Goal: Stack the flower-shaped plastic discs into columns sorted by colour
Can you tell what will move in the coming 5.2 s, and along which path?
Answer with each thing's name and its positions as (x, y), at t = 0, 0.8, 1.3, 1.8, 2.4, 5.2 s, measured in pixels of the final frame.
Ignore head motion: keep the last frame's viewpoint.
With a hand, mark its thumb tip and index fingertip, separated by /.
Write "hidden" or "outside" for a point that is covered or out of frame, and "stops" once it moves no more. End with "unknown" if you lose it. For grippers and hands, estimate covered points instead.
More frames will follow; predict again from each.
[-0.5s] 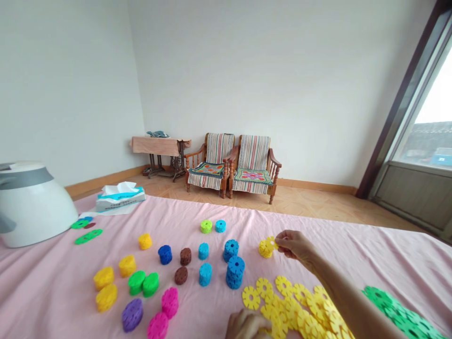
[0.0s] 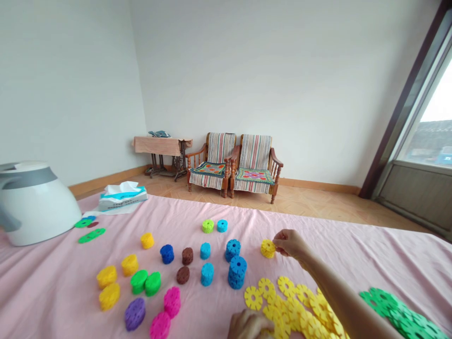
right hand: (274, 242)/(275, 242) (285, 259)/(276, 247) (281, 259)/(274, 247) (281, 260)/(274, 248) (281, 260)/(272, 249) (294, 288)/(291, 281)

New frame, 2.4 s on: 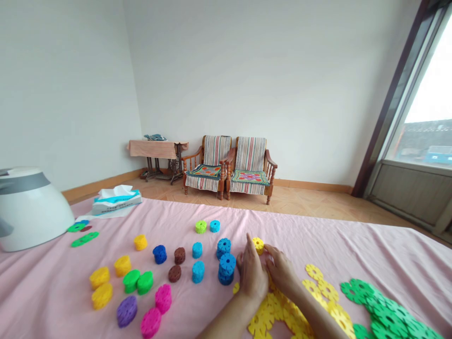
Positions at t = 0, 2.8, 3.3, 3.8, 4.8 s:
yellow flower-shaped disc: (273, 281) (273, 281) (274, 270) (260, 239) (259, 242)
right hand: (270, 257)/(262, 247) (281, 283)/(278, 276) (276, 267)/(277, 263) (263, 235)/(265, 237) (274, 249)/(269, 241)

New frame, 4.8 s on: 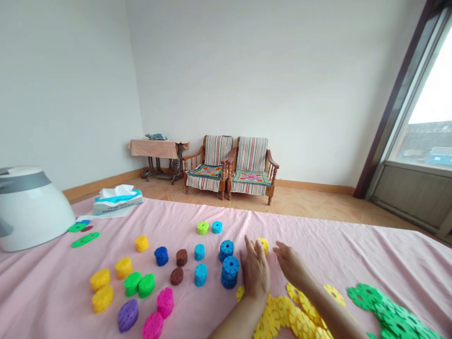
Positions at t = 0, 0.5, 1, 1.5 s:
right hand: (278, 251)/(272, 243) (269, 264)/(261, 244) (276, 259)/(271, 243) (267, 247)/(260, 232)

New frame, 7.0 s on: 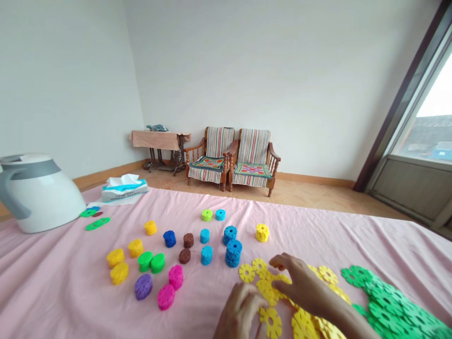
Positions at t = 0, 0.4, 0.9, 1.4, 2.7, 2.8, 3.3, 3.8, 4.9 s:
small bunch of yellow flower discs: hidden (264, 300) (258, 302) (251, 302) (258, 306) stops
yellow flower-shaped disc: hidden hidden hidden hidden (291, 293) (293, 292) (287, 294) (266, 292) hidden
left hand: (260, 324)/(268, 308) (263, 326)/(264, 286) (253, 319)/(260, 289) (250, 318)/(261, 292) (258, 321)/(258, 276) (261, 323)/(258, 276) (260, 322)/(257, 276) (253, 319)/(256, 274) (240, 299)/(245, 273)
right hand: (279, 279)/(271, 267) (276, 305)/(263, 284) (274, 305)/(262, 289) (269, 306)/(259, 298) (293, 302)/(283, 288) (293, 299)/(285, 289) (288, 302)/(281, 289) (273, 286)/(272, 290) (267, 317)/(252, 292)

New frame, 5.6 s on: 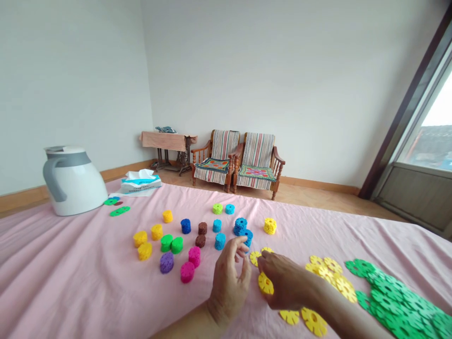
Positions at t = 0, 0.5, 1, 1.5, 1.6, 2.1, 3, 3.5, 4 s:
small bunch of yellow flower discs: (266, 282) (266, 279) (266, 283) (270, 287) (272, 272) (276, 246) (263, 239) stops
left hand: (244, 258)/(247, 241) (244, 258)/(247, 242) (245, 258)/(248, 243) (244, 258)/(249, 242) (245, 258)/(249, 242) (245, 259)/(249, 243) (249, 271)/(261, 268) stops
right hand: (273, 298)/(262, 278) (272, 302)/(260, 273) (269, 292)/(262, 273) (276, 296)/(268, 280) (275, 274)/(272, 267) (277, 246)/(278, 247) (280, 248)/(270, 250) (277, 250)/(267, 251) (277, 248)/(266, 246)

